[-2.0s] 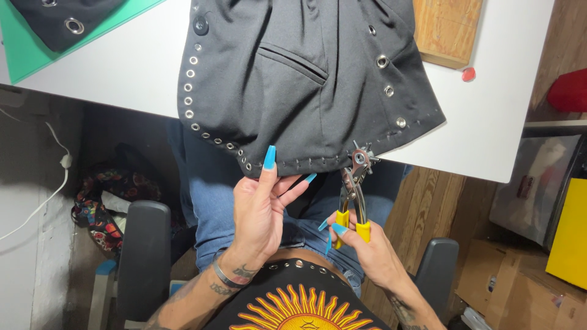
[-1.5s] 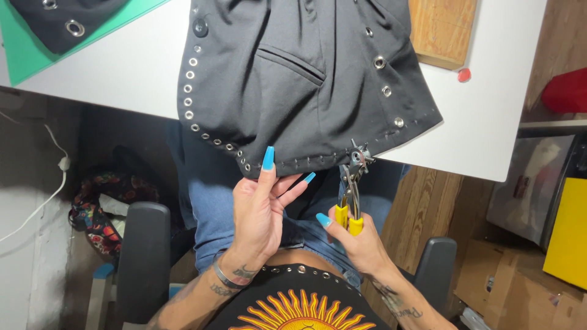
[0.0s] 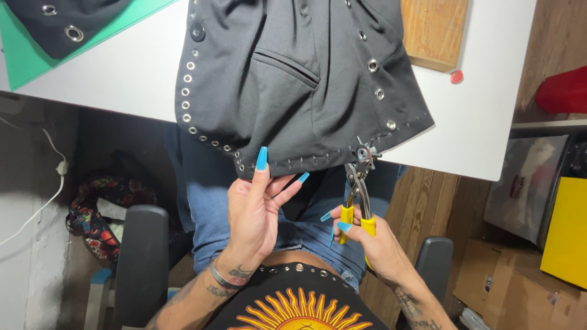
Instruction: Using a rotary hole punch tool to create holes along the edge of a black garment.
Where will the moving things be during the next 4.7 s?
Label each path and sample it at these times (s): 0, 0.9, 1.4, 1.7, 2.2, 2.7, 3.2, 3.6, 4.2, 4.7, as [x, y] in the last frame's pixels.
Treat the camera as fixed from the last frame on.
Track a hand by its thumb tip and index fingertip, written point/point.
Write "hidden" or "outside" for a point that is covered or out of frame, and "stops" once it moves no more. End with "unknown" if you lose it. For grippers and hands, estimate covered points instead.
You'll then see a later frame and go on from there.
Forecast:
rotary hole punch with yellow handles: [358, 191] [356, 190] [357, 190] [357, 190] [356, 190] [365, 186] stops
left hand: [264, 161]/[280, 159] [263, 161]/[279, 157] [263, 162]/[278, 157] [263, 161]/[279, 158] [263, 163]/[274, 153] [259, 160]/[271, 151] stops
right hand: [345, 225]/[332, 218] [345, 225]/[332, 219] [348, 224]/[332, 221] [349, 224]/[333, 220] [335, 217]/[345, 232] [349, 224]/[340, 209] [356, 223]/[342, 211] stops

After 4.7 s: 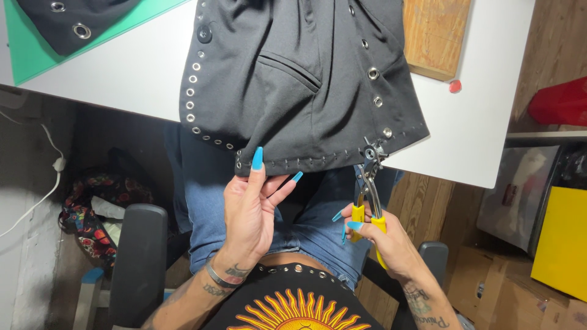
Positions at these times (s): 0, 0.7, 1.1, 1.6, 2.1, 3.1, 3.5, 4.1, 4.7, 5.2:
black jacket with metal eyelets: [304, 83] [311, 78] [315, 76] [302, 84] stops
left hand: [258, 160]/[270, 154] [262, 158]/[276, 144] [265, 156]/[274, 147] [258, 160]/[268, 149] [257, 161]/[266, 149] [260, 163]/[266, 151] [339, 210]/[337, 197] [384, 203]/[361, 209] [314, 162]/[324, 173] [314, 164]/[326, 171]
right hand: [354, 225]/[342, 217] [357, 226]/[346, 222] [361, 227]/[350, 221] [354, 227]/[343, 223] [354, 226]/[342, 223] [347, 215]/[354, 241] [347, 218]/[343, 227] [342, 234]/[343, 229] [350, 229]/[335, 227] [348, 228]/[334, 224]

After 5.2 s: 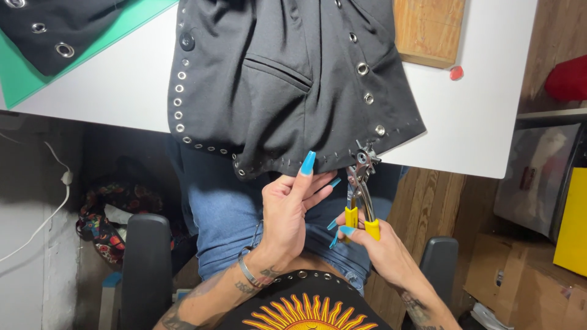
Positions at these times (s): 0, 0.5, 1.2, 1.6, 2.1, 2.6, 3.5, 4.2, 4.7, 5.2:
rotary hole punch with yellow handles: [359, 192] [359, 190] [358, 192] [354, 194] [371, 191] [368, 189] [366, 189] [366, 190] [367, 190] [364, 183]
right hand: [349, 228]/[336, 224] [348, 226]/[336, 227] [343, 221]/[348, 246] [331, 221]/[335, 232] [358, 230]/[343, 221] [356, 225]/[341, 220] [352, 224]/[342, 229] [353, 225]/[341, 228] [350, 222]/[355, 243] [342, 222]/[346, 230]

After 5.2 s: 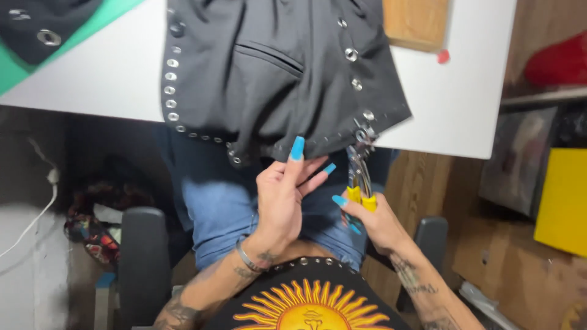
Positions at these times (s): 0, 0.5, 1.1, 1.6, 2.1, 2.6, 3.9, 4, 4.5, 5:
rotary hole punch with yellow handles: [359, 171] [371, 174] [378, 173] [381, 174] [378, 171] [378, 168] [377, 173] [376, 173] [378, 175] [380, 171]
left hand: [301, 158]/[314, 158] [296, 153]/[310, 156] [341, 152]/[345, 153] [342, 148]/[341, 141] [337, 145]/[333, 155] [335, 141]/[336, 139] [337, 145]/[335, 138] [336, 145]/[335, 139] [385, 185]/[370, 178] [397, 179]/[374, 185]
right hand: [339, 209]/[343, 217] [356, 214]/[344, 205] [365, 214]/[352, 205] [372, 218]/[353, 205] [366, 212]/[355, 205] [366, 202]/[354, 197] [370, 207]/[356, 207] [368, 206]/[359, 211] [373, 207]/[375, 217] [368, 219]/[370, 208]

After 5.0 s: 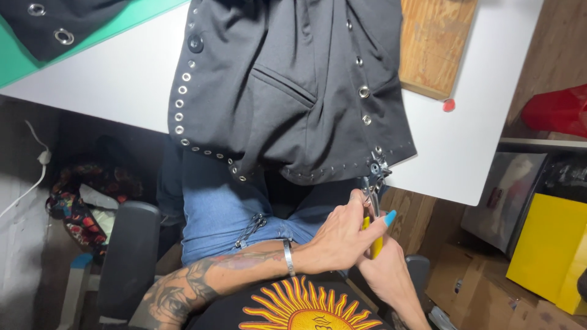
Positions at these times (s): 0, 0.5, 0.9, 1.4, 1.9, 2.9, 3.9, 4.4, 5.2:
left hand: [388, 217]/[364, 216] [382, 217]/[362, 212] [332, 167]/[344, 181] [314, 174]/[324, 185] [351, 181]/[353, 183] [338, 172]/[339, 169] [351, 182]/[350, 179] [352, 186]/[348, 183] [362, 189]/[364, 195]
right hand: [354, 246]/[357, 234] [349, 254]/[351, 256] [362, 241]/[350, 233] [371, 244]/[354, 232] [365, 239]/[351, 232] [365, 235]/[349, 234] [365, 236]/[350, 231] [365, 235]/[354, 231] [370, 241]/[371, 251]

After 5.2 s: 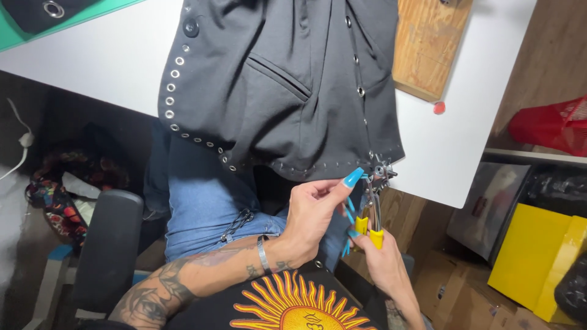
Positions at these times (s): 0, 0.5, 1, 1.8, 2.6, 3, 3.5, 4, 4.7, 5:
left hand: [351, 183]/[353, 189] [355, 183]/[355, 197] [352, 172]/[352, 214] [342, 174]/[343, 216] [341, 173]/[340, 217] [341, 172]/[341, 218] [337, 174]/[340, 216] [387, 217]/[364, 198] [396, 229]/[381, 214] [346, 161]/[364, 191]
right hand: [357, 238]/[358, 248] [363, 237]/[356, 235] [364, 237]/[350, 237] [360, 237]/[344, 227] [358, 235]/[344, 224] [359, 234]/[347, 228] [351, 228]/[351, 236] [352, 231]/[361, 244] [349, 251]/[342, 247] [357, 237]/[342, 224]

